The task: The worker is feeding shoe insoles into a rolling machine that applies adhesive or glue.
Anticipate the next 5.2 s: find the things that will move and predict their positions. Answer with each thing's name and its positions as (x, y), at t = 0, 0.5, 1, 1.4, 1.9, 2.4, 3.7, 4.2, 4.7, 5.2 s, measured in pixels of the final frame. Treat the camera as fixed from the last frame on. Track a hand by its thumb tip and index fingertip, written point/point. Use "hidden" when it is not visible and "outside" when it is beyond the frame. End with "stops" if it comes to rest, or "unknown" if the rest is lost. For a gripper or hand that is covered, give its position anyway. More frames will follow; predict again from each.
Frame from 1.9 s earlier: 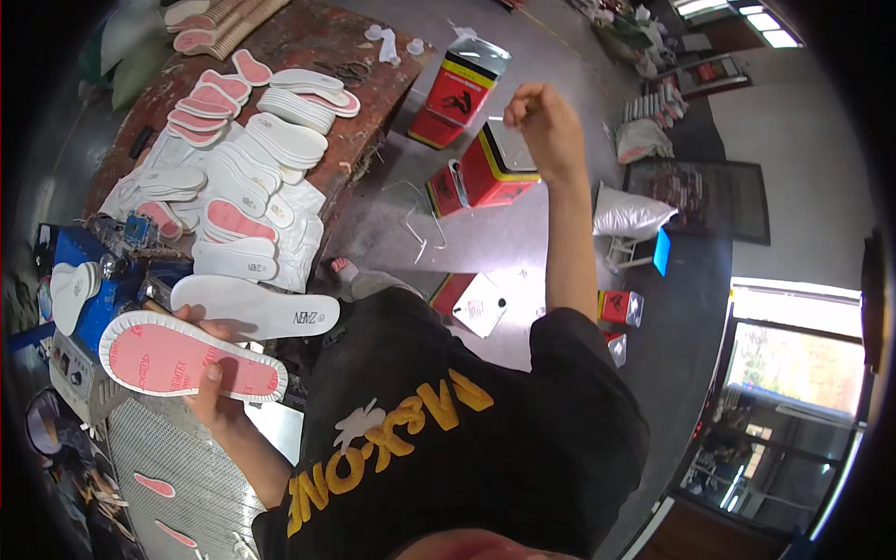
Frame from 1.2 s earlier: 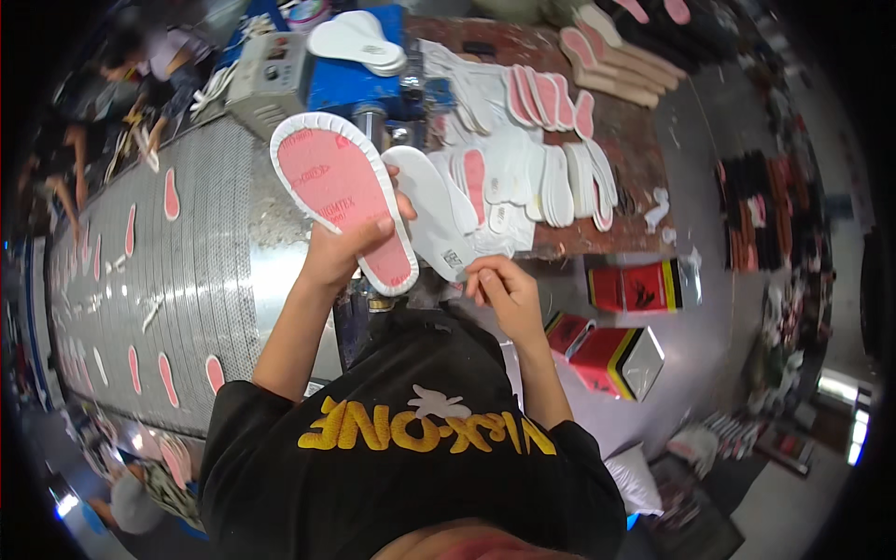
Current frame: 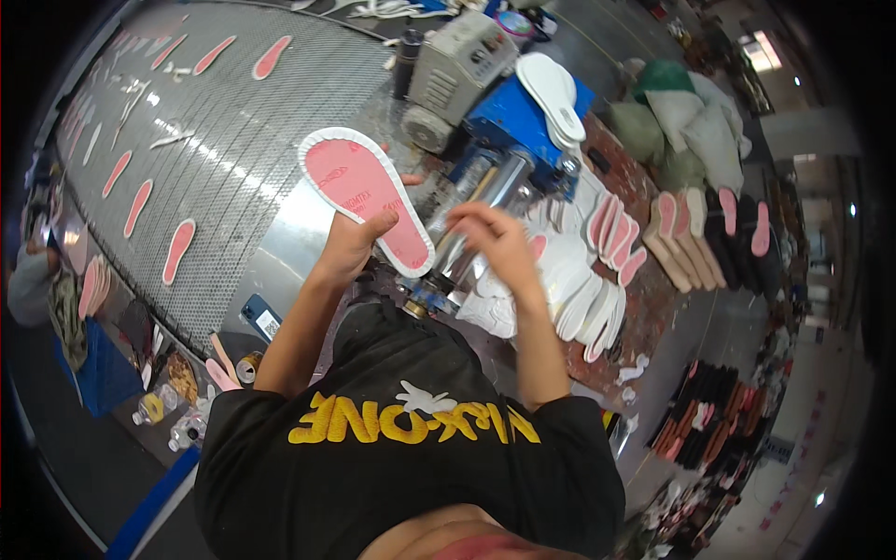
white insole with pink underside: (367, 196) (460, 297) (502, 259) (435, 207) (282, 189) (264, 150) (276, 85) stops
white insole with pink underside: hidden hidden hidden (507, 250) hidden hidden (472, 217) (367, 189) (241, 257) (216, 280)
left hand: (400, 214)/(391, 157) (484, 323)/(528, 300) (420, 235)/(465, 197) (393, 211)/(427, 178) (268, 207)/(283, 204) (239, 158)/(254, 156) (436, 222)/(471, 184) (358, 227)/(364, 201) (242, 257)/(249, 248) (215, 289)/(225, 288)
right hand: (469, 214)/(464, 206) (498, 289)/(474, 283) (553, 280)/(546, 271) (488, 280)/(514, 272) (510, 290)/(521, 281) (514, 357)/(531, 358) (508, 293)/(535, 266) (474, 348)/(474, 350) (475, 334)/(469, 333) (578, 264)/(579, 258)

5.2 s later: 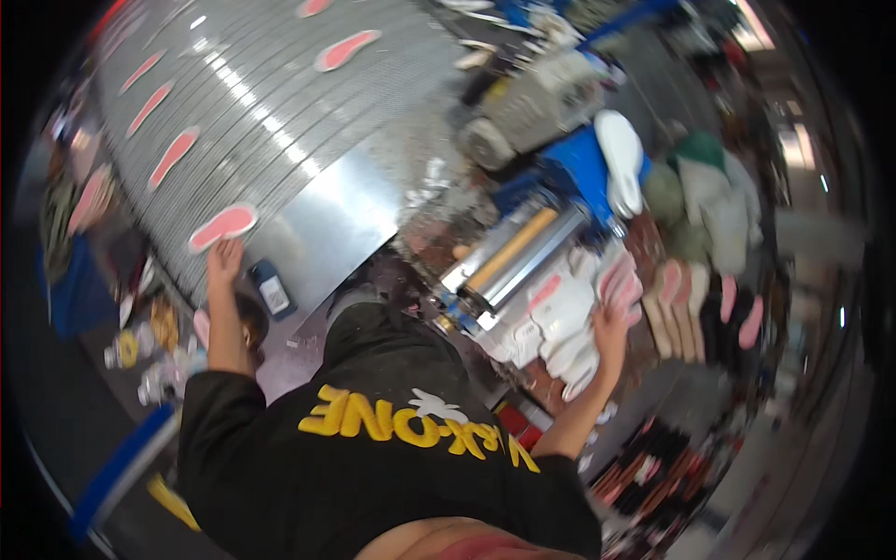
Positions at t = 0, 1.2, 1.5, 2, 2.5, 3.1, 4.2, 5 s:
white insole with pink underside: (619, 160) (619, 160) (619, 160) (619, 160) (619, 160) (619, 160) (617, 153) (573, 288)
white insole with pink underside: (223, 227) (216, 194) stops
white insole with pink underside: hidden (565, 315) (530, 287) (456, 199) (303, 131) (378, 79) (378, 61) (378, 61)
left hand: (219, 237)/(228, 237) (448, 232)/(466, 210) (474, 262)/(522, 236) (401, 212)/(433, 182) (272, 140)/(291, 149) (350, 80)/(357, 87) (396, 210)/(399, 206) (449, 221)/(462, 202)
right hand: (591, 313)/(593, 307) (604, 338)/(600, 328) (556, 321)/(552, 307) (456, 350)/(450, 352) (446, 357)/(443, 358) (439, 385)/(436, 378) (626, 185)/(645, 185) (612, 318)/(618, 310)

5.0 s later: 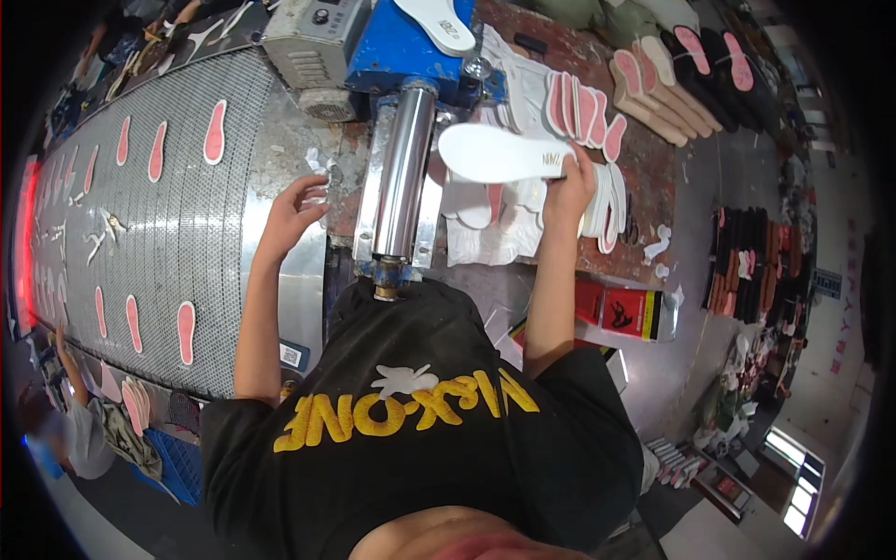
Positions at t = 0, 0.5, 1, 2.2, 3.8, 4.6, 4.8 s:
white insole with pink underside: (504, 154) (411, 190) (275, 181) (235, 115) stops
white insole with pink underside: hidden hidden hidden hidden (544, 196) (344, 185) (258, 212)
left hand: (325, 206)/(325, 180) (348, 218)/(369, 164) (257, 238)/(268, 196) (216, 194)/(225, 196) (312, 191)/(312, 177) (323, 206)/(326, 156) (284, 223)/(283, 194)
right hand: (566, 154)/(568, 141) (489, 203)/(483, 191) (472, 218)/(497, 201) (484, 292)/(485, 293) (552, 202)/(547, 201) (468, 195)/(485, 184) (471, 189)/(483, 178)

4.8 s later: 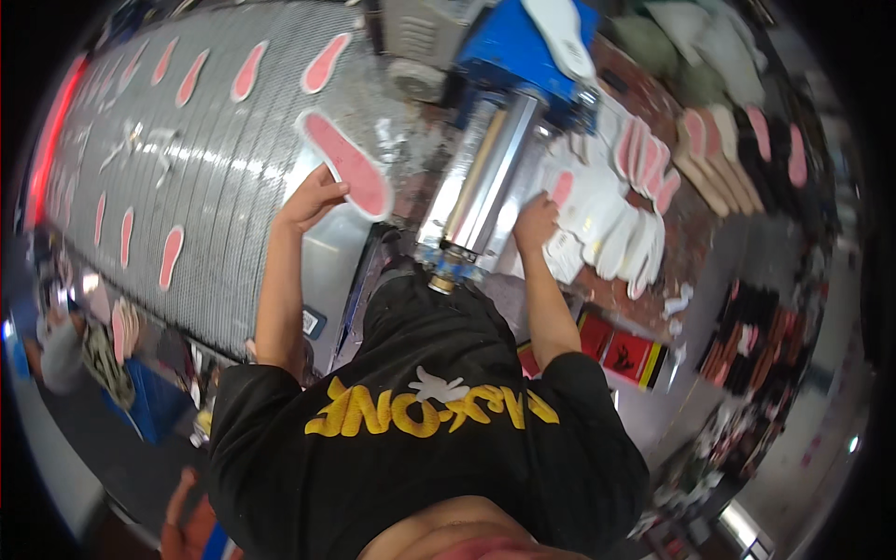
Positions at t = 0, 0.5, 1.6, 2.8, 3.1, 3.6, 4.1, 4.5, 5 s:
white insole with pink underside: (346, 164) (235, 180) (226, 273) (197, 262) stops
white insole with pink underside: hidden hidden (592, 221) (423, 146) (360, 190) (325, 207) (245, 290) (248, 276) (259, 276)
left hand: (351, 184)/(354, 155) (278, 186)/(293, 157) (228, 278)/(237, 273) (385, 181)/(394, 138) (363, 214)/(364, 165) (331, 219)/(334, 193) (249, 293)/(254, 288) (242, 280)/(233, 278) (257, 280)/(251, 279)
right hand: (530, 204)/(544, 197) (544, 204)/(547, 202) (601, 225)/(599, 224) (526, 272)/(523, 276) (512, 290)/(511, 294) (509, 280)/(509, 283) (507, 284)/(507, 284) (544, 298)/(542, 292) (586, 71)/(612, 68)

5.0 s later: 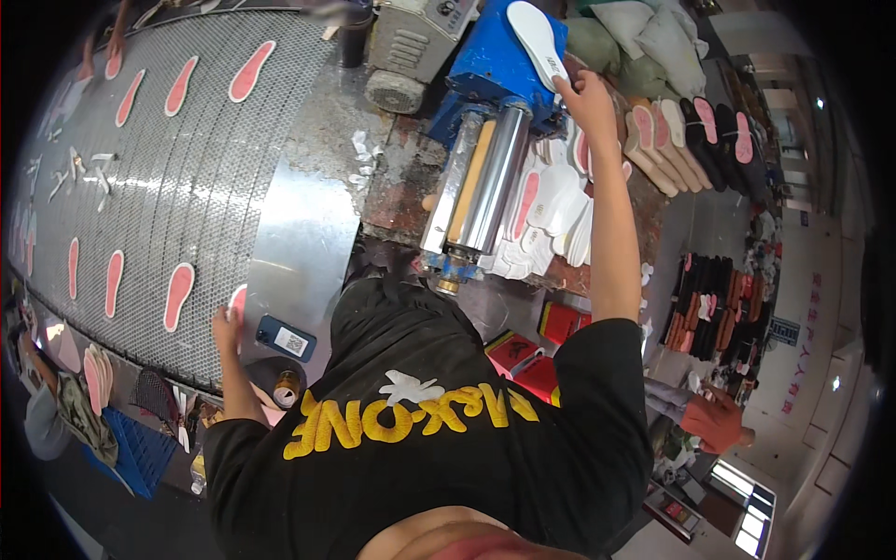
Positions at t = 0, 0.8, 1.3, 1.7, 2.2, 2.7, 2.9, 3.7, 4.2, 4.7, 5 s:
white insole with pink underside: (536, 43) (574, 125) (542, 211) (466, 177) (356, 135) (262, 131) (260, 150) (264, 69) stops
left hand: (233, 308)/(225, 308) (248, 308)/(244, 312) (334, 211)/(332, 184) (427, 188)/(464, 147) (320, 184)/(338, 145) (223, 150)/(246, 145) (226, 165)/(236, 168) (286, 145)/(290, 147) (327, 257)/(325, 260) stops
right hand: (560, 83)/(580, 79) (603, 167)/(609, 153) (580, 241)/(586, 228) (540, 230)/(532, 216) (494, 282)/(486, 280) (495, 275)/(488, 274) (496, 281)/(489, 281) (508, 258)/(513, 257) (502, 219)/(527, 214) (505, 232)/(528, 232) (506, 237)/(531, 233)

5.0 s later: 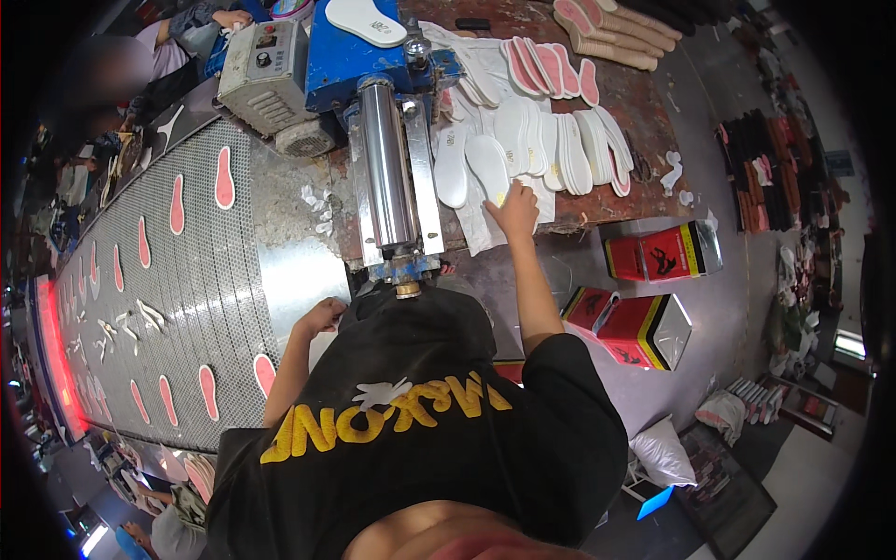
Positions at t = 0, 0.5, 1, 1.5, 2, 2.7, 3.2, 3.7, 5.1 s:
white insole with pink underside: (512, 132) (525, 154) (420, 172) (336, 199) (276, 282) (282, 298) (303, 316) (285, 379) (292, 365)
white insole with pink underside: (489, 167) (489, 175) (488, 171) (486, 167) (493, 176) (504, 177) hidden hidden (473, 176)
left hand: (344, 307)/(343, 310) (332, 250)/(333, 244) (372, 217)/(364, 158) (313, 243)/(296, 193) (286, 295)/(273, 273) (287, 312)/(277, 290) (304, 322)/(302, 309) (285, 380)/(288, 366) (294, 373)/(289, 377)
right hand: (494, 203)/(518, 184) (542, 191)/(558, 169) (468, 188)/(458, 150) (496, 207)/(491, 199) (489, 226)/(487, 227) (493, 228)/(498, 214) (493, 223)/(497, 210) (496, 225)/(497, 215) (382, 44)/(403, 23)

